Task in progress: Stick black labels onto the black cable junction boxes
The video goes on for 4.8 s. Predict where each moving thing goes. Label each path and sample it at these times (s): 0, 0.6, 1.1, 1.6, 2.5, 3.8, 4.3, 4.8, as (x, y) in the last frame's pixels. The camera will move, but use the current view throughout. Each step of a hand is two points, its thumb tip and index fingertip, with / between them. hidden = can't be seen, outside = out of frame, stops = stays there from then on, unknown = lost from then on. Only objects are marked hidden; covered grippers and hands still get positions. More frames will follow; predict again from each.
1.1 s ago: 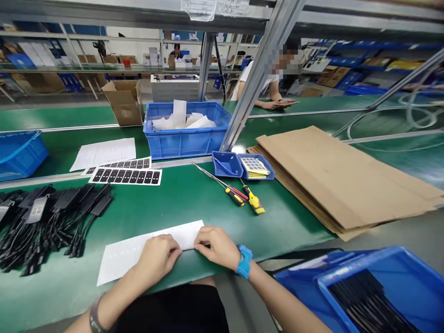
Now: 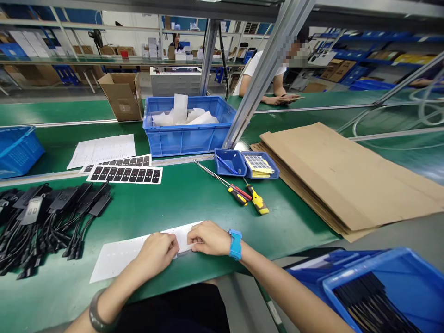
white backing sheet of black labels: (147, 251) (157, 247) (160, 240) (158, 238) (160, 234) (153, 216) (157, 215) (148, 200)
black label: hidden hidden hidden hidden hidden (189, 195) (190, 196) (207, 172)
black label: hidden hidden hidden hidden hidden (182, 198) (182, 199) (171, 183)
black label: hidden hidden hidden hidden hidden (175, 202) (175, 203) (165, 188)
black label: hidden hidden hidden hidden hidden (167, 206) (168, 208) (158, 192)
black label: hidden hidden hidden hidden hidden (158, 210) (159, 212) (151, 196)
black label: hidden hidden hidden hidden hidden (149, 215) (149, 217) (144, 202)
left hand: (176, 244)/(175, 250) (159, 257)/(159, 260) (156, 250)/(153, 258) (139, 249)/(137, 253) (139, 235)/(132, 241) (117, 222)/(123, 221) (120, 220)/(127, 224) (100, 198)/(96, 195)
right hand: (191, 247)/(191, 248) (194, 235)/(196, 241) (177, 240)/(182, 240) (179, 233)/(184, 235) (184, 228)/(187, 228) (204, 194)/(200, 192) (191, 186)/(192, 188) (211, 168)/(212, 170)

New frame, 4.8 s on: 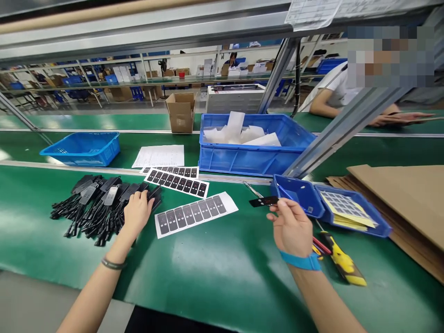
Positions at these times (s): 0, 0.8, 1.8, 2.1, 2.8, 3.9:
black cable junction box: (154, 199) (203, 224) (208, 230) (209, 230) (200, 225) (267, 209)
black label: (263, 201) (215, 221) (209, 233) (208, 233) (200, 227) (267, 209)
left hand: (153, 198)/(150, 194) (210, 238)/(206, 222) (209, 241)/(210, 223) (208, 240)/(211, 223) (201, 227)/(199, 222) (174, 207)/(172, 211)
right hand: (276, 200)/(275, 201) (217, 208)/(217, 210) (209, 220)/(209, 220) (209, 220)/(209, 220) (205, 230)/(200, 210) (206, 234)/(199, 230)

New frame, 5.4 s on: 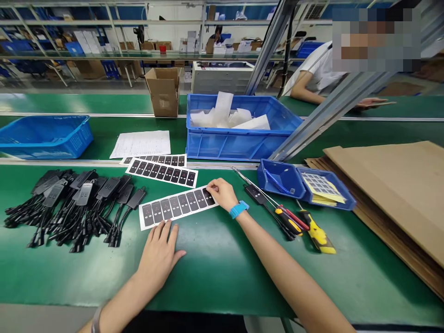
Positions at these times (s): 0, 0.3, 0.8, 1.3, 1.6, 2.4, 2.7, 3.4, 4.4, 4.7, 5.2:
black cable junction box: (137, 198) (137, 198) (130, 187) (197, 216) (199, 219) (201, 222) (202, 222) (194, 217) (240, 187) stops
black label: (209, 196) (228, 171) (218, 188) (211, 214) (204, 217) (202, 220) (202, 221) (194, 216) (240, 187) stops
black label: (201, 199) (201, 199) (201, 199) (201, 199) (201, 199) (201, 199) (201, 199) (201, 199) (200, 198) (217, 176) (207, 197)
left hand: (182, 247)/(178, 225) (151, 214)/(156, 203) (132, 196)/(133, 186) (201, 228)/(203, 215) (202, 234)/(205, 217) (205, 235)/(208, 218) (206, 235)/(207, 217) (193, 220)/(193, 213) (177, 242)/(178, 222) (153, 210)/(154, 194) (141, 199)/(133, 186)
right hand: (209, 187)/(209, 188) (238, 173)/(238, 174) (231, 187)/(229, 188) (211, 201)/(213, 205) (203, 207)/(205, 211) (201, 212)/(203, 213) (202, 213)/(203, 214) (196, 222)/(191, 202) (199, 189)/(198, 190) (227, 176)/(227, 177) (218, 193)/(217, 197)

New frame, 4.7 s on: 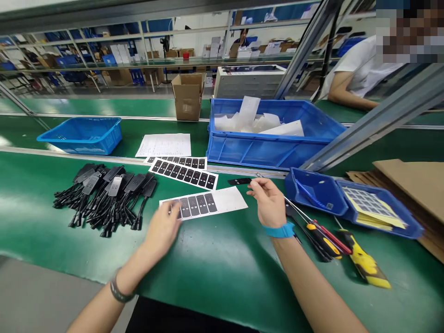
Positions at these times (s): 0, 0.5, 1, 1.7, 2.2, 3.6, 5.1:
black cable junction box: (148, 187) (152, 188) (212, 220) (217, 227) (217, 227) (260, 191) (262, 189)
black cable junction box: hidden hidden (151, 186) (151, 186) (151, 186) (151, 186) (203, 208)
black label: (240, 181) (230, 202) (225, 219) (220, 225) (219, 225) hidden (262, 189)
black label: (210, 203) (210, 203) (210, 203) (210, 203) (210, 203) (210, 203) (227, 212)
left hand: (173, 208)/(175, 193) (164, 196)/(156, 183) (218, 233)/(216, 216) (221, 236)/(222, 219) (222, 236)/(223, 219) (188, 237)/(190, 222) (207, 218)/(205, 211)
right hand: (252, 182)/(251, 184) (243, 198)/(240, 202) (227, 207)/(229, 212) (221, 213)/(222, 215) (221, 214)/(222, 213) (243, 196)/(241, 182) (235, 204)/(234, 209)

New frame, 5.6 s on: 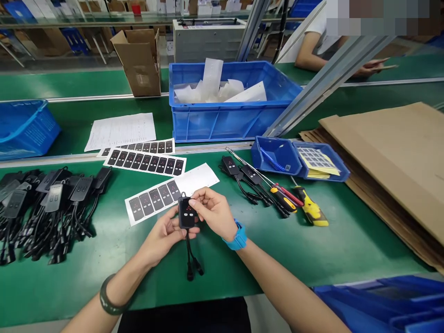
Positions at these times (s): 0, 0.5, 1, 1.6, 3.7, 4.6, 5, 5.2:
black cable junction box: (186, 213) (188, 214) (188, 215) (177, 209) (252, 163) stops
black cable junction box: (101, 179) (101, 179) (101, 179) (101, 179) (136, 188) (188, 212) stops
black label: (189, 212) (189, 214) (189, 215) (177, 208) (252, 163) stops
black label: (174, 190) (174, 190) (174, 190) (174, 190) (196, 189) (190, 212) stops
left hand: (191, 228)/(190, 206) (191, 225)/(193, 206) (193, 228)/(192, 207) (178, 211)/(177, 204) (139, 191)/(145, 185) (191, 228)/(193, 211) stops
right hand: (189, 200)/(192, 202) (187, 204)/(191, 204) (188, 205)/(192, 195) (183, 214)/(176, 196) (208, 183)/(208, 186) (191, 200)/(196, 203) stops

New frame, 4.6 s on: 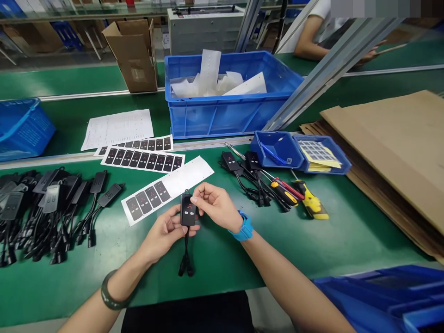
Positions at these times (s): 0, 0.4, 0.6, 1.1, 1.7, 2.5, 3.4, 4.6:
black cable junction box: (187, 209) (188, 210) (188, 211) (190, 211) (181, 207) (214, 169) (229, 163) (229, 163)
black cable junction box: (110, 195) (110, 195) (110, 195) (110, 195) (110, 195) (110, 195) (112, 194) (185, 211)
black label: (189, 209) (189, 209) (189, 210) (191, 211) (181, 207) (214, 168) (229, 163) (229, 163)
black label: (162, 191) (162, 191) (162, 191) (162, 191) (162, 191) (162, 191) (179, 179) (186, 210)
left hand: (191, 225)/(192, 208) (191, 226)/(193, 208) (190, 222)/(194, 209) (193, 223)/(193, 206) (178, 210)/(179, 203) (179, 232)/(179, 209) (120, 209)/(122, 196) (189, 225)/(190, 205)
right hand: (190, 197)/(195, 200) (190, 198)/(194, 201) (189, 200)/(193, 201) (191, 200)/(194, 201) (179, 221)/(180, 187) (211, 180)/(213, 161) (193, 173)/(192, 174) (186, 199)/(189, 201)

